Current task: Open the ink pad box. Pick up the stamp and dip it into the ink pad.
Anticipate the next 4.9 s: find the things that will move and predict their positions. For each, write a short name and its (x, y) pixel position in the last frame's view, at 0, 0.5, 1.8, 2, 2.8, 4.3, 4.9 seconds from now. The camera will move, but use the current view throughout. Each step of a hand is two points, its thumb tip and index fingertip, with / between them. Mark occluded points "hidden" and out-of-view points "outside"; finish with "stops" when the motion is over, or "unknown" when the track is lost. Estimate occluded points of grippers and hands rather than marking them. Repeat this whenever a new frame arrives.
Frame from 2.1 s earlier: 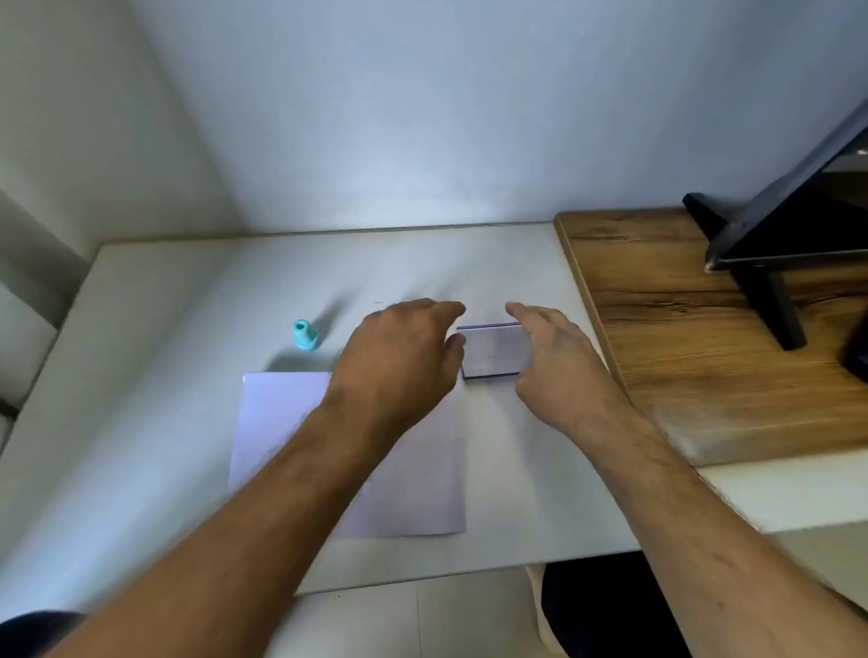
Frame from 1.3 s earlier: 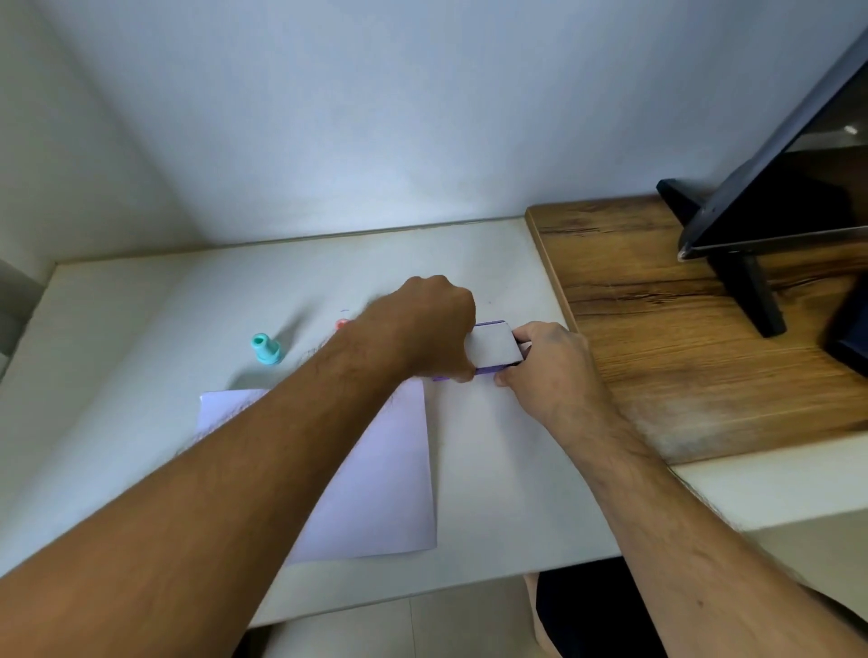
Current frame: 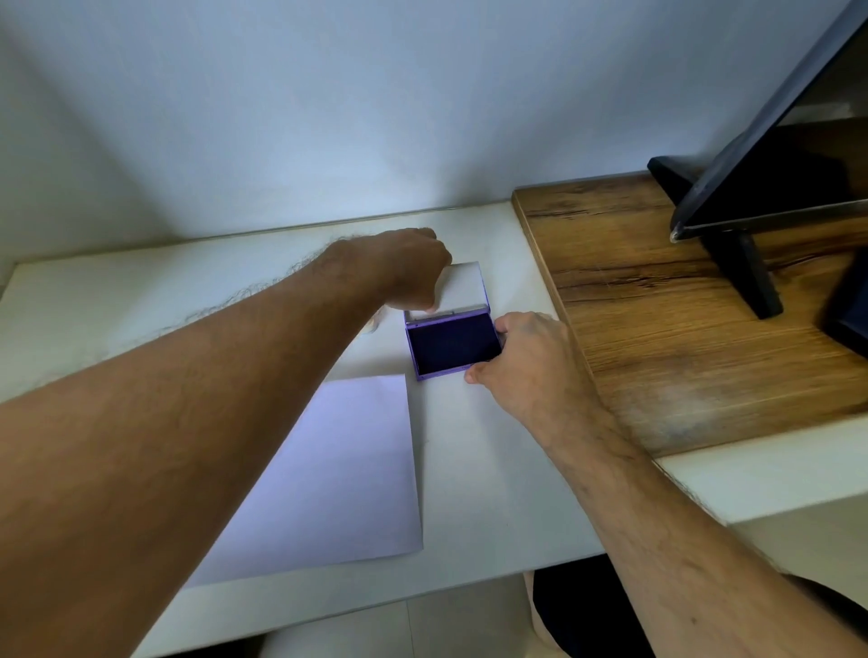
cream stamp: (376, 320) (376, 320) (376, 320) (376, 320) (375, 318) (306, 306) (319, 293)
cream stamp cap: hidden hidden (364, 327) (364, 327) (354, 326) (264, 306) (188, 288)
left hand: (430, 297)/(443, 263) (429, 296)/(440, 261) (344, 238)/(378, 225) (237, 305)/(263, 277) (247, 321)/(255, 303) (273, 318)/(267, 283) (219, 301)/(198, 279)
right hand: (462, 373)/(490, 320) (408, 382)/(494, 292) (402, 330)/(467, 272) (374, 332)/(402, 280) (366, 316)/(355, 287) (284, 280)/(286, 316) (307, 294)/(305, 286)

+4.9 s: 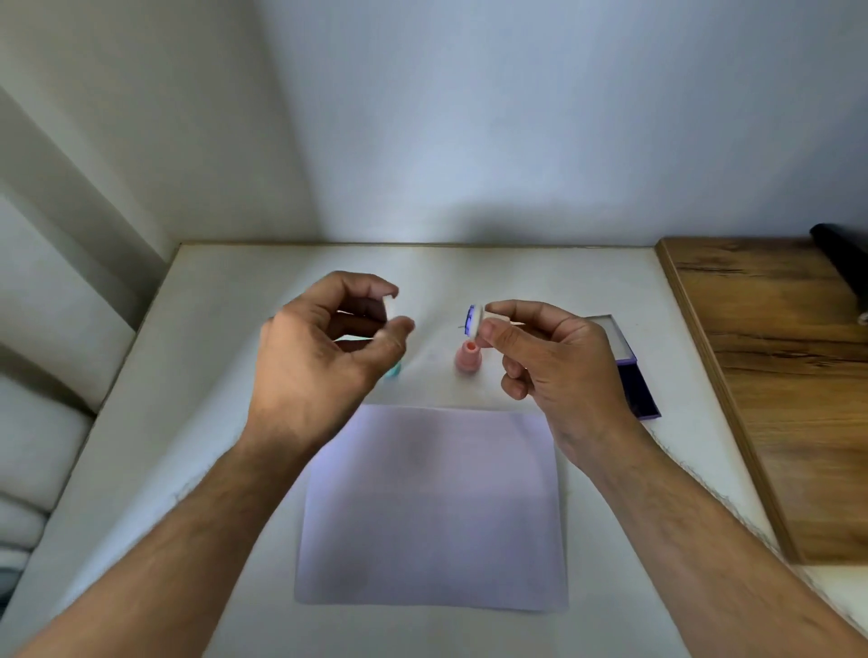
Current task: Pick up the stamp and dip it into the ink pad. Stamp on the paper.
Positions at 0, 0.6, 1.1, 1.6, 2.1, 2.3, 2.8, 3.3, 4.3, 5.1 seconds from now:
cream stamp: (477, 322) (462, 333) (463, 334) (461, 334) (483, 343) (514, 340) (589, 346) (590, 403) (561, 367) (428, 388)
cream stamp cap: (391, 308) (327, 339) (331, 353) (341, 363) stops
left hand: (407, 321)/(397, 299) (337, 337)/(333, 303) (342, 353)/(343, 339) (352, 353)/(339, 314) (372, 325)/(360, 279) (432, 336)/(427, 283) (507, 356)/(500, 323) (508, 370)/(495, 359) (408, 415)/(405, 369) (349, 430)/(358, 400)
right hand: (485, 326)/(484, 318) (463, 350)/(468, 326) (466, 353)/(470, 326) (459, 364)/(467, 330) (497, 343)/(482, 331) (528, 335)/(504, 339) (602, 338)/(598, 332) (592, 395)/(588, 383) (562, 360)/(569, 345) (440, 379)/(440, 366)

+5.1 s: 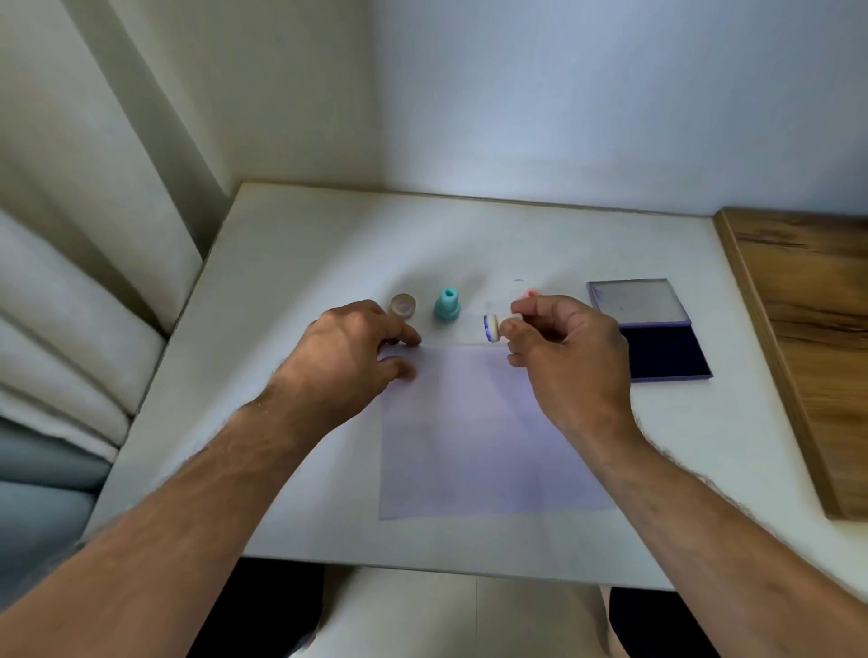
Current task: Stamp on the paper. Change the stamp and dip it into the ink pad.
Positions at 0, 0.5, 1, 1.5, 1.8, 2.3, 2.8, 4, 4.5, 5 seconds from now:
cream stamp: (496, 327) (440, 342) (412, 352) (404, 363) (407, 362) (396, 365) (419, 347) (488, 311) (492, 307) (497, 289)
cream stamp cap: (403, 305) (403, 305) (403, 305) (403, 305) (403, 305) (403, 305) (403, 305) (400, 305) (397, 284) (439, 247)
left hand: (412, 365)/(420, 339) (391, 379)/(401, 342) (391, 376)/(395, 344) (391, 376)/(392, 342) (411, 386)/(390, 349) (406, 393)/(389, 356) (407, 394)/(389, 354) (408, 304)/(405, 264) (408, 282)/(406, 264) (459, 255)/(447, 242)
right hand: (507, 320)/(510, 307) (449, 336)/(451, 324) (407, 345)/(418, 324) (396, 358)/(403, 337) (398, 363)/(402, 339) (403, 356)/(396, 349) (415, 350)/(417, 330) (492, 320)/(493, 295) (495, 315)/(493, 284) (500, 301)/(507, 281)

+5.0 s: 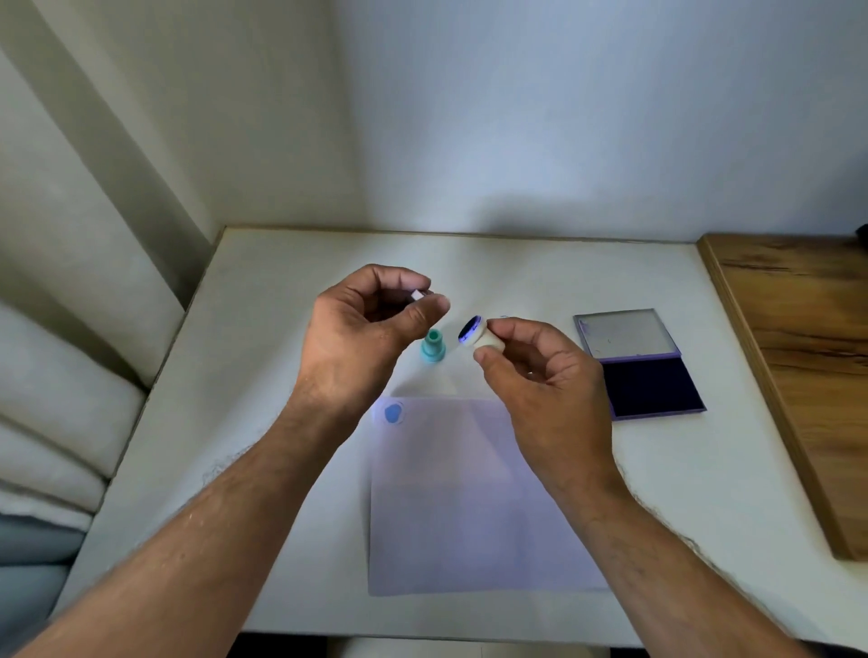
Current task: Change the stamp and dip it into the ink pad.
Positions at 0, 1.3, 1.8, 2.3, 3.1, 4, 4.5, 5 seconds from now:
cream stamp: (480, 335) (483, 334) (479, 334) (475, 335) (564, 344) stops
cream stamp cap: (419, 296) (470, 325) (471, 321) (469, 321) (557, 350) hidden hidden hidden
pink stamp: (509, 347) (509, 347) (509, 347) (509, 347) (509, 347) (511, 350) (509, 367) (527, 319)
pink stamp cap with smiley: (508, 352) (508, 352) (508, 352) (508, 352) (508, 352) (507, 358) (504, 374) (509, 323)
left hand: (439, 303)/(427, 290) (460, 338)/(478, 310) (463, 325)/(485, 303) (458, 324)/(475, 303) (501, 319)/(487, 279) (495, 320)/(488, 283) (486, 322)/(483, 286) (512, 353)/(507, 292)
right hand: (483, 348)/(489, 328) (480, 352)/(493, 326) (476, 350)/(485, 328) (484, 336)/(472, 330) (566, 342)/(575, 303) (522, 370)/(517, 338) (512, 365)/(512, 348) (548, 311)/(539, 309)

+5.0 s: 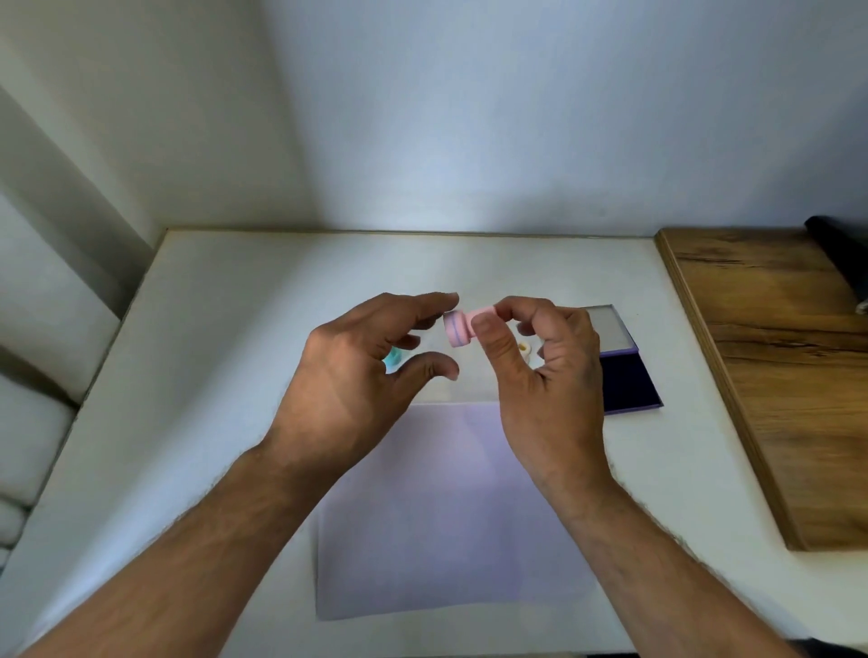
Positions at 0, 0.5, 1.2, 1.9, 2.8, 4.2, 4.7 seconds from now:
pink stamp: (471, 324) (470, 333) (459, 337) (448, 336) (448, 325) (487, 323) (598, 375)
pink stamp cap with smiley: (454, 328) (454, 337) (440, 341) (431, 338) (335, 344) (349, 365) (349, 365)
left hand: (460, 359)/(453, 295) (462, 353)/(454, 312) (438, 355)/(442, 311) (431, 348)/(438, 314) (346, 338)/(339, 319) (418, 341)/(402, 336) (499, 396)/(484, 369)
right hand: (489, 316)/(485, 313) (490, 314)/(466, 320) (480, 307)/(444, 332) (462, 322)/(442, 327) (459, 342)/(460, 316) (497, 329)/(494, 314) (592, 359)/(597, 339)

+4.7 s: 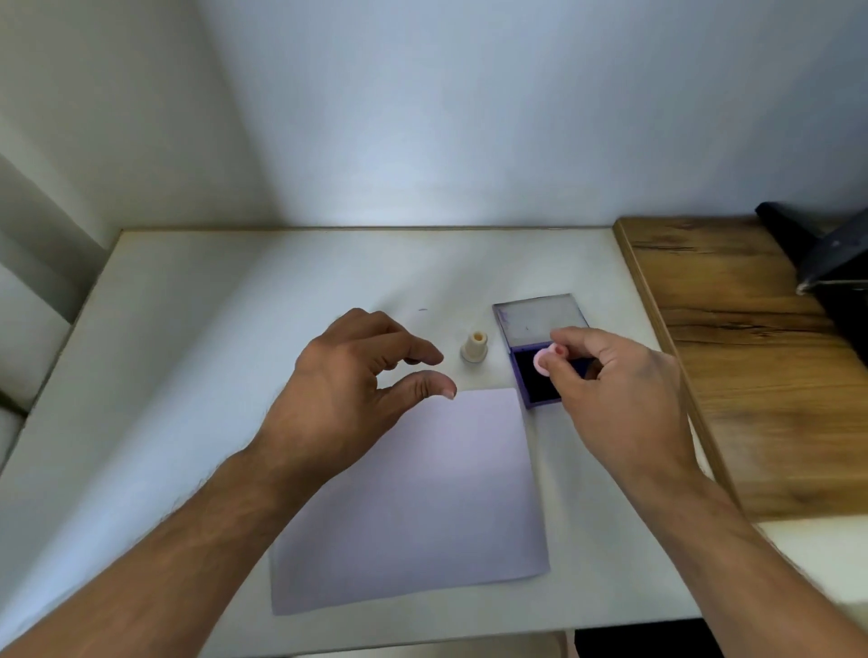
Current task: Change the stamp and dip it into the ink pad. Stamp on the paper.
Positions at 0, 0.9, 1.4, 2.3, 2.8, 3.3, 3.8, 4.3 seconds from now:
pink stamp: (549, 358) (552, 375) (551, 373) (351, 381) (331, 406) (324, 414) stops
left hand: (455, 383)/(444, 357) (442, 382)/(434, 360) (403, 370)/(405, 364) (292, 429)/(292, 396) (294, 421)/(295, 393) stops
right hand: (550, 345)/(556, 326) (547, 367)/(554, 345) (550, 364)/(550, 344) (367, 371)/(349, 364) (327, 407)/(333, 375) (316, 413)/(320, 385) (326, 411)/(328, 391) (327, 408)/(323, 385)

